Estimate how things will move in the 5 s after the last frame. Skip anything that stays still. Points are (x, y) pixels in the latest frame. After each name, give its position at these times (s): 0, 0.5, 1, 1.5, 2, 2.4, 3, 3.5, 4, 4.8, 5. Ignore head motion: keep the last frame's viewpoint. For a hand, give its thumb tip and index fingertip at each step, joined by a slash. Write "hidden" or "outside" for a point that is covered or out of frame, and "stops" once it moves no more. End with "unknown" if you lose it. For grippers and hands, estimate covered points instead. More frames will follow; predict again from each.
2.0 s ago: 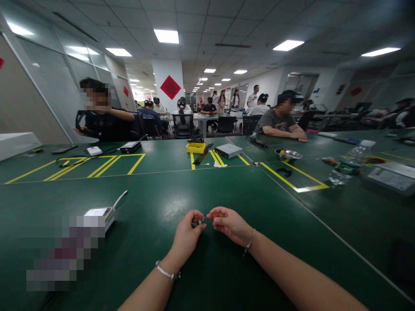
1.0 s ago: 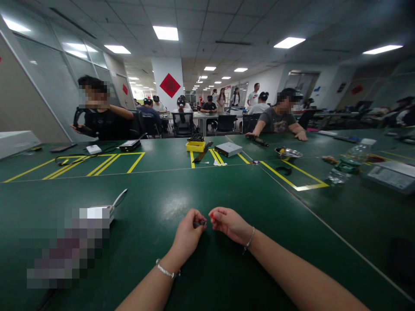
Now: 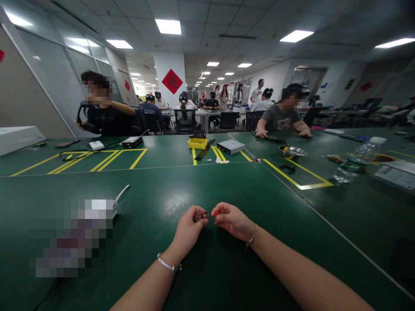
small dark metal connector: (203, 216) (204, 216) (203, 217) (202, 216) (208, 217) (294, 191) (312, 204) (312, 204) (305, 201) (262, 206) (247, 207)
small orange cap: (215, 213) (213, 213) (208, 212) (206, 211) (268, 195) (297, 188) (316, 204) stops
left hand: (206, 219)/(206, 214) (207, 220)/(206, 215) (206, 218)/(205, 217) (203, 217)/(202, 218) (208, 222)/(207, 215) (208, 225)/(208, 217) (207, 224)/(207, 212) (208, 229)/(209, 211) (208, 231)/(211, 215) (211, 222)/(212, 224) (209, 218)/(210, 218)
right hand: (217, 220)/(217, 213) (216, 211)/(212, 212) (209, 216)/(206, 210) (211, 215)/(204, 209) (212, 212)/(209, 207) (296, 189)/(295, 188) (280, 186)/(278, 180) (254, 195)/(251, 187) (311, 205)/(306, 199) (209, 227)/(204, 223) (225, 212)/(222, 198)

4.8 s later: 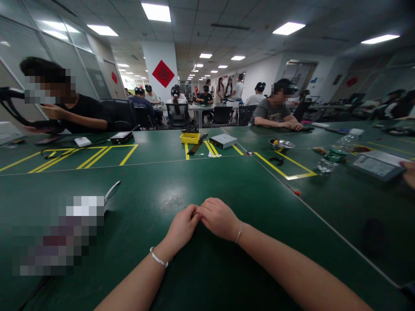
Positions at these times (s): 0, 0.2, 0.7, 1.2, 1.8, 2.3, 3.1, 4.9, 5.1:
small dark metal connector: (250, 196) (236, 198) (189, 204) (189, 204) (189, 203) (191, 204) (194, 207) hidden (301, 197)
small orange cap: (298, 192) (298, 192) hidden hidden (199, 204) (198, 205) (198, 205) hidden (305, 196)
left hand: (201, 213)/(203, 215) (199, 209)/(201, 209) (189, 200)/(191, 204) (189, 201)/(191, 200) (193, 206)/(192, 200) (188, 201)/(192, 207) (197, 210)/(195, 206) (200, 215)/(202, 207) (201, 217)/(203, 203)
right hand: (200, 218)/(195, 214) (215, 203)/(212, 190) (289, 191)/(289, 192) (235, 188)/(231, 188) (202, 199)/(200, 199) (202, 208)/(201, 201) (201, 202)/(201, 202) unknown

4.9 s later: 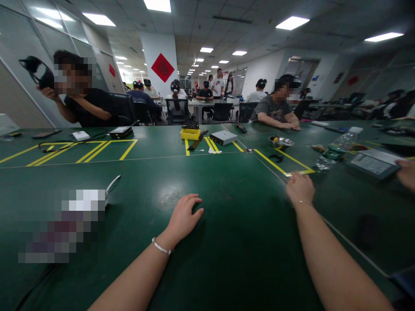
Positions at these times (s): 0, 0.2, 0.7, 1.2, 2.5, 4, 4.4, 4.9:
small dark metal connector: hidden (300, 192) (296, 190) (293, 189) (190, 202) (196, 202) stops
small orange cap: hidden (304, 191) (304, 191) hidden hidden (206, 203) stops
left hand: (201, 209)/(203, 202) (202, 211)/(204, 198) (203, 212)/(204, 200) (203, 213)/(206, 204) (189, 199)/(192, 209) (199, 205)/(198, 201) (197, 201)/(199, 200) (199, 205)/(199, 202)

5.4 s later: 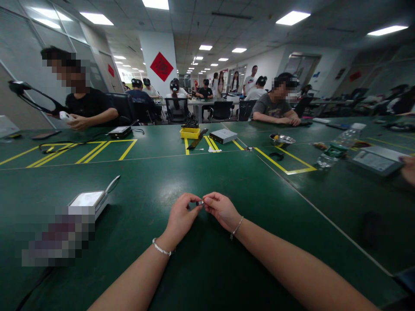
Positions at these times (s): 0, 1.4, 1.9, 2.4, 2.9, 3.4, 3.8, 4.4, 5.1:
small dark metal connector: (200, 203) hidden hidden (305, 192) (295, 187) (291, 181) (235, 178) hidden hidden
small orange cap: (204, 201) hidden hidden (304, 188) (304, 188) (304, 188) (304, 188) (304, 188) hidden
left hand: (200, 206)/(200, 203) (199, 206)/(199, 203) (199, 206)/(201, 204) (203, 214)/(204, 196) (203, 214)/(204, 199) (203, 215)/(205, 199) (203, 209)/(204, 201) (196, 198)/(199, 197) (195, 198)/(199, 199)
right hand: (205, 200)/(206, 198) (274, 176)/(273, 176) (305, 184)/(307, 185) (210, 209)/(204, 196) (298, 189)/(295, 185) (292, 184)/(291, 181) (239, 184)/(234, 179) (263, 179)/(265, 170) (294, 186)/(298, 186)

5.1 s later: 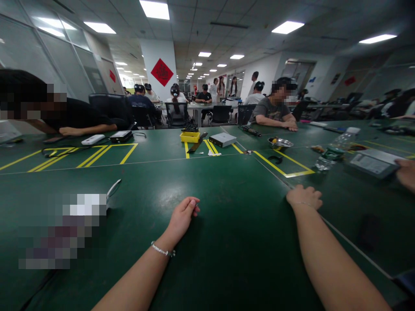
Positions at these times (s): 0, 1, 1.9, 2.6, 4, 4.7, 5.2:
small dark metal connector: hidden hidden (195, 206) (195, 206) (196, 204) (208, 200) (297, 191)
left hand: (196, 201)/(200, 202) (197, 202)/(199, 203) (198, 210)/(197, 203) (198, 209)/(198, 203) (198, 207)/(196, 206) (204, 212)/(200, 202) (198, 204)/(198, 201)
right hand: (292, 189)/(297, 189) (232, 190)/(229, 193) (210, 203)/(208, 205) (209, 200)/(208, 203) (205, 201)/(199, 201) (210, 196)/(209, 193) (299, 188)/(296, 188)

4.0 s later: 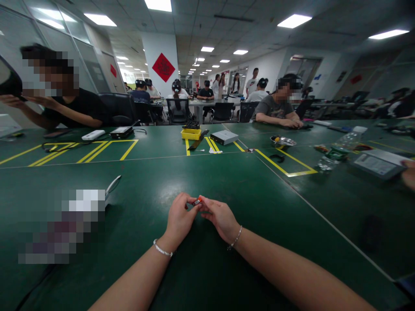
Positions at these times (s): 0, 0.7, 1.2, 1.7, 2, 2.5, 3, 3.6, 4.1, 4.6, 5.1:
small dark metal connector: (196, 202) (209, 199) (300, 191) (302, 192) (304, 193) hidden hidden hidden hidden (196, 201) (197, 204)
small orange cap: (201, 199) hidden hidden hidden (306, 190) (306, 190) (306, 190) (306, 190) (306, 190) hidden hidden
left hand: (198, 205)/(196, 204) (204, 210)/(200, 200) (198, 202)/(198, 199) (199, 202)/(199, 198) (205, 212)/(203, 196) (204, 212)/(205, 199) (205, 212)/(207, 203) (206, 215)/(207, 203) (200, 207)/(203, 201) (198, 204)/(201, 197) (200, 206)/(203, 202)
right hand: (206, 199)/(199, 199) (210, 194)/(209, 191) (301, 188)/(298, 188) (283, 178)/(279, 174) (216, 202)/(210, 191) (299, 183)/(316, 186) (303, 192)/(303, 191) (250, 179)/(246, 178) (240, 184)/(238, 180) unknown

